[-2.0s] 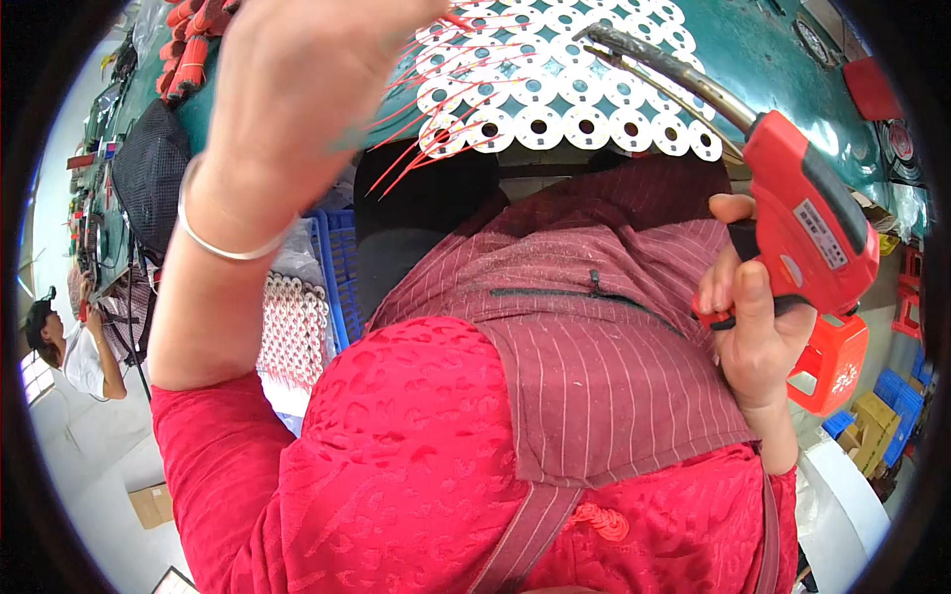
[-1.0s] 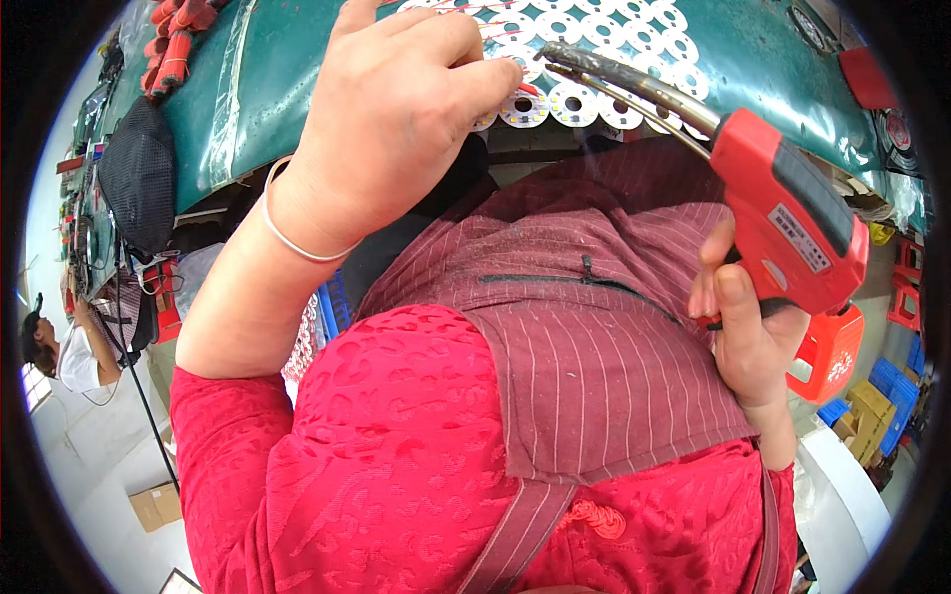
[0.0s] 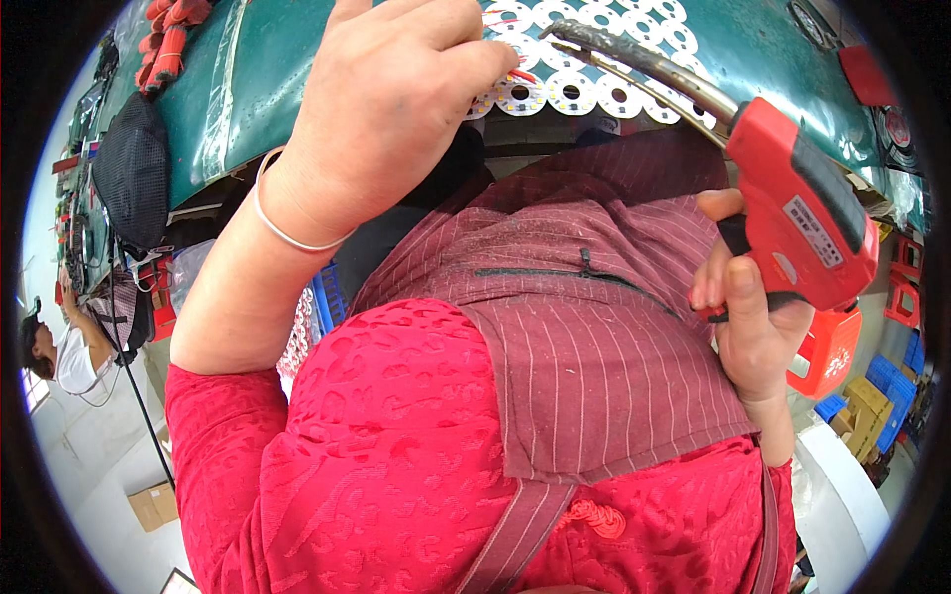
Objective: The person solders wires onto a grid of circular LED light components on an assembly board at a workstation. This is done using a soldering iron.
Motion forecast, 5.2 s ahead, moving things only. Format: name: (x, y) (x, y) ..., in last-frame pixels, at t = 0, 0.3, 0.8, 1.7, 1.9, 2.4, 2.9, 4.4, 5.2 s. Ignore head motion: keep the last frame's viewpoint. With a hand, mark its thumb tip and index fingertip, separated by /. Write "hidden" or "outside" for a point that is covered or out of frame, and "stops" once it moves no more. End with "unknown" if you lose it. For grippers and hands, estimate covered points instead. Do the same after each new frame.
red soldering gun: (779, 181) (789, 182) (794, 178) (760, 168) (754, 163) (745, 157) (768, 162) (782, 195) (754, 184)
small bunch of red wires: (522, 76) (530, 100) (543, 95) (509, 67) (512, 65) (509, 65) (508, 65) (524, 82) (525, 85)
left hand: (495, 70)/(498, 66) (497, 89)/(514, 76) (517, 93)/(538, 75) (483, 58)/(495, 63) (479, 59)/(489, 60) (481, 60)/(497, 55) (486, 62)/(493, 60) (506, 73)/(510, 77) (511, 78)/(510, 79)
right hand: (746, 261)/(742, 188) (754, 257)/(746, 187) (755, 250)/(749, 183) (729, 252)/(715, 210) (725, 248)/(715, 178) (718, 242)/(705, 183) (731, 245)/(719, 182) (740, 275)/(743, 207) (717, 267)/(712, 236)

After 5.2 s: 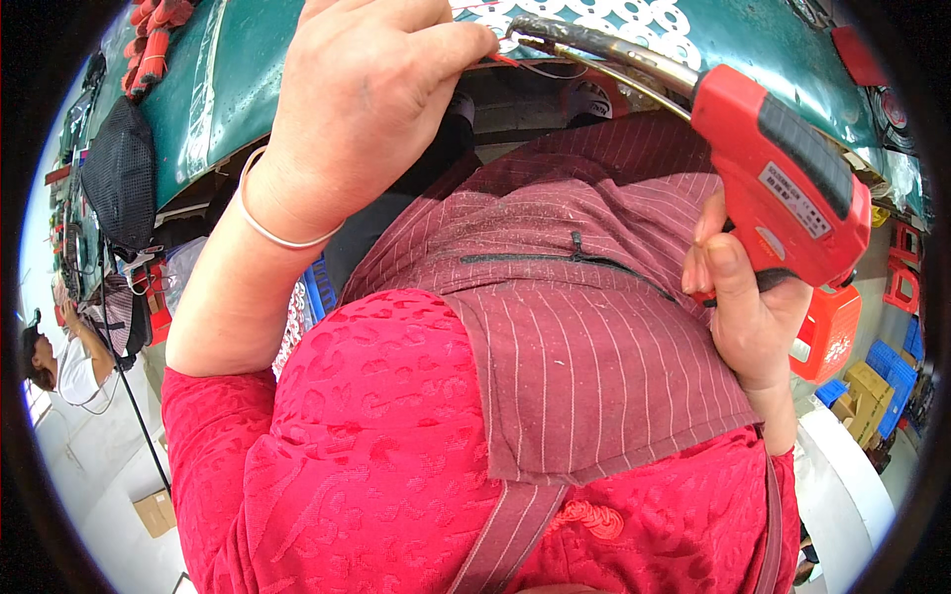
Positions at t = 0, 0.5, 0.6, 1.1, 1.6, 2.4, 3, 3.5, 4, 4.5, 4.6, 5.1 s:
red soldering gun: (749, 154) (786, 156) (792, 157) (810, 147) (795, 92) (799, 40) outside hidden outside outside outside outside
white panel of circular LED boards: (550, 3) (550, 3) (550, 3) (550, 3) outside outside stops
small bunch of red wires: (502, 59) (496, 54) (488, 55) outside outside outside outside outside outside outside stops
left hand: (488, 53)/(487, 53) (469, 43)/(472, 48) (459, 52)/(484, 40) outside outside outside outside outside outside outside stops
right hand: (714, 241)/(707, 210) (751, 234)/(738, 165) (761, 233)/(743, 165) (779, 200)/(764, 135) (786, 141)/(778, 72) (789, 91)/(757, 37) outside outside outside outside outside outside

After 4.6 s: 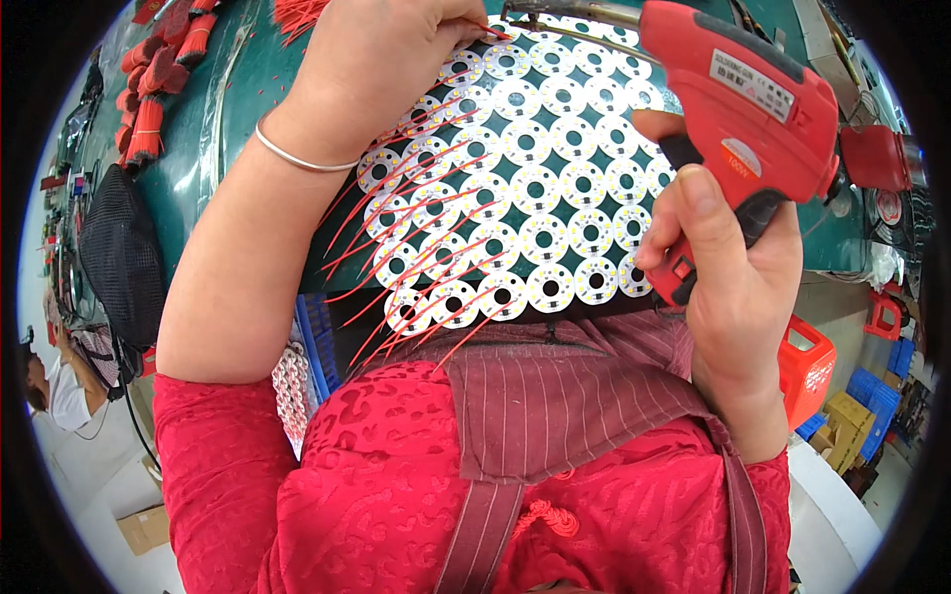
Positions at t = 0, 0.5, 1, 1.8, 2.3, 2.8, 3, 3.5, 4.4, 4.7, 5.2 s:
red soldering gun: (715, 88) (705, 80) (701, 79) (707, 81) (698, 79) (784, 102) (776, 107) (703, 73) (735, 106) (746, 122) (737, 122)
right hand: (704, 164)/(684, 124) (688, 153)/(674, 128) (677, 169)/(669, 144) (690, 163)/(671, 127) (674, 170)/(665, 139) (747, 173)/(723, 138) (749, 177)/(724, 138) (684, 147)/(667, 119) (709, 180)/(692, 140) (717, 191)/(693, 156) (710, 190)/(692, 157)

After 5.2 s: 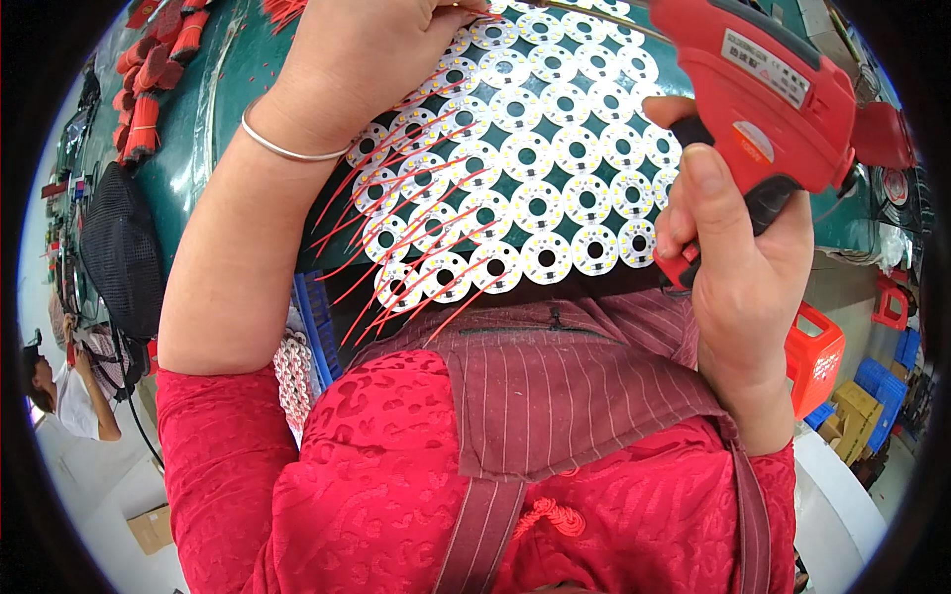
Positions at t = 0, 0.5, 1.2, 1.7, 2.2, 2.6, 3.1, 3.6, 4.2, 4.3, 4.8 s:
red soldering gun: (731, 74) (706, 67) (738, 80) (764, 124) (742, 125) (726, 116) (708, 111) (752, 123) (772, 156) (773, 158) (753, 155)
small bunch of red wires: (484, 15) (488, 16) (481, 12) (480, 21) (480, 31) (484, 37) (484, 37) (484, 33) (488, 37) stops
left hand: (466, 10)/(473, 8) (471, 12)/(479, 10) (469, 8)/(473, 6) outside (456, 24)/(467, 21) (461, 31)/(468, 28) (453, 30)/(465, 29) (469, 31)/(468, 27) outside (484, 16)/(498, 18) (477, 35)/(489, 38)
right hand: (709, 144)/(687, 115) (683, 146)/(666, 116) (710, 149)/(686, 115) (728, 197)/(707, 148) (713, 198)/(693, 152) (692, 203)/(673, 168) (686, 186)/(664, 153) (720, 192)/(697, 156) (733, 224)/(715, 174) (732, 226)/(718, 173) (718, 228)/(701, 183)

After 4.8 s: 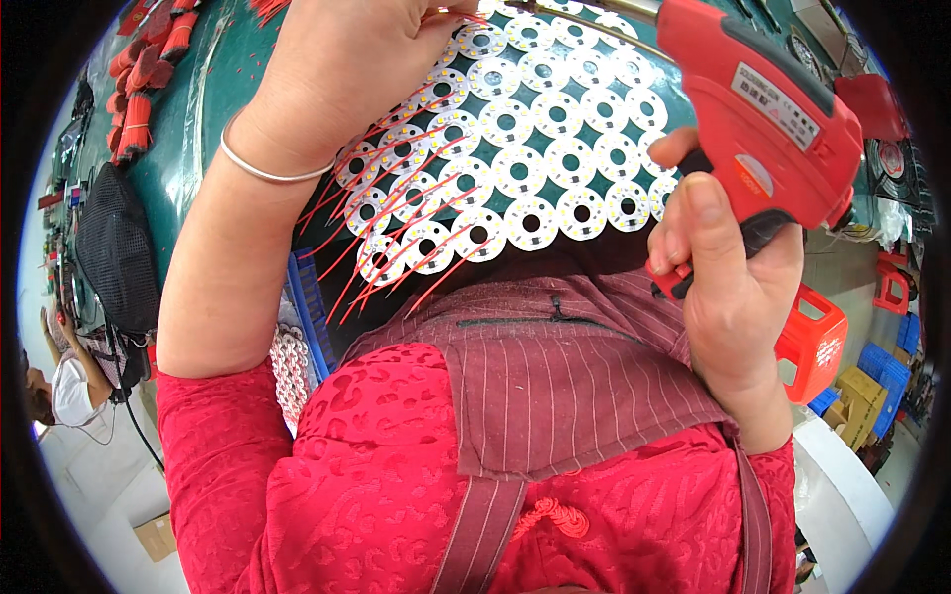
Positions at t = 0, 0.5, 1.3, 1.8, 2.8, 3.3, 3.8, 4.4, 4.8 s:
red soldering gun: (736, 104) (713, 90) (730, 98) (749, 121) (731, 131) (723, 136) (735, 141) (758, 163) (748, 163)
small bunch of red wires: (468, 16) (469, 20) (465, 19) (464, 28) (463, 48) (460, 49) (459, 47) (453, 44) (469, 52)
left hand: (452, 12)/(463, 14) (455, 17)/(462, 16) (451, 17)/(459, 16) outside (440, 37)/(450, 34) (442, 40)/(449, 36) (442, 38)/(453, 34) (432, 35)/(447, 33) (454, 42)/(468, 46)
right hand: (706, 180)/(686, 139) (687, 167)/(670, 135) (700, 171)/(683, 127) (716, 191)/(701, 134) (701, 207)/(680, 147) (684, 212)/(671, 160) (687, 220)/(675, 166) (705, 234)/(704, 200) (705, 237)/(700, 182)

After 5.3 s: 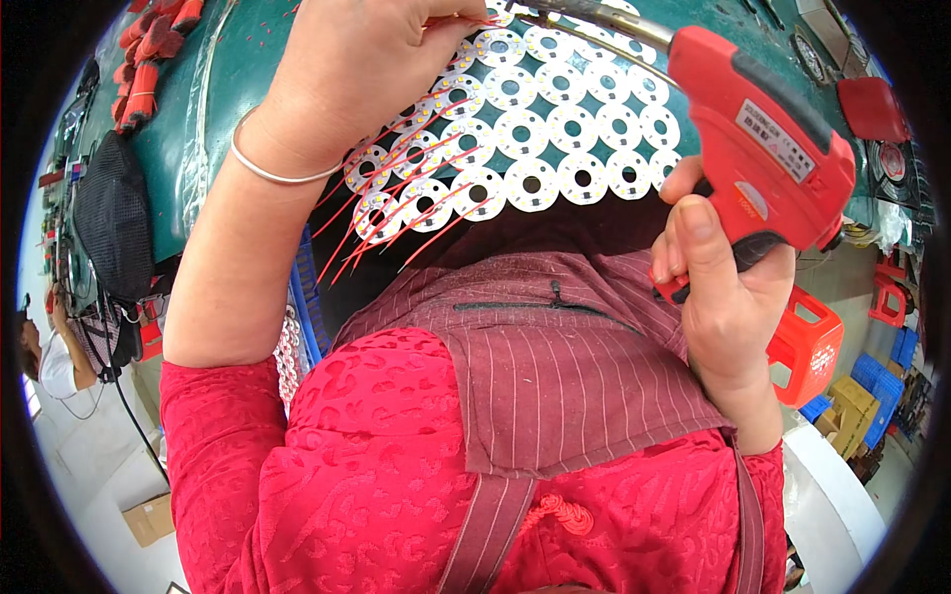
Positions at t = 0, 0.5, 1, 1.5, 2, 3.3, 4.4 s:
red soldering gun: (736, 129) (728, 128) (751, 135) (754, 163) (740, 169) (763, 173) (746, 195)
small bunch of red wires: (475, 19) (482, 23) (487, 22) (465, 34) (464, 43) (458, 42) (469, 59)
left hand: (468, 19)/(474, 18) (470, 22)/(477, 17) (473, 23)/(478, 18) (465, 29)/(480, 26) (457, 43)/(467, 42) (461, 43)/(467, 39) (475, 58)/(486, 62)
right hand: (695, 205)/(686, 162) (689, 206)/(680, 165) (709, 200)/(698, 167) (704, 232)/(711, 170) (698, 245)/(686, 203) (717, 244)/(707, 183) (683, 266)/(693, 215)

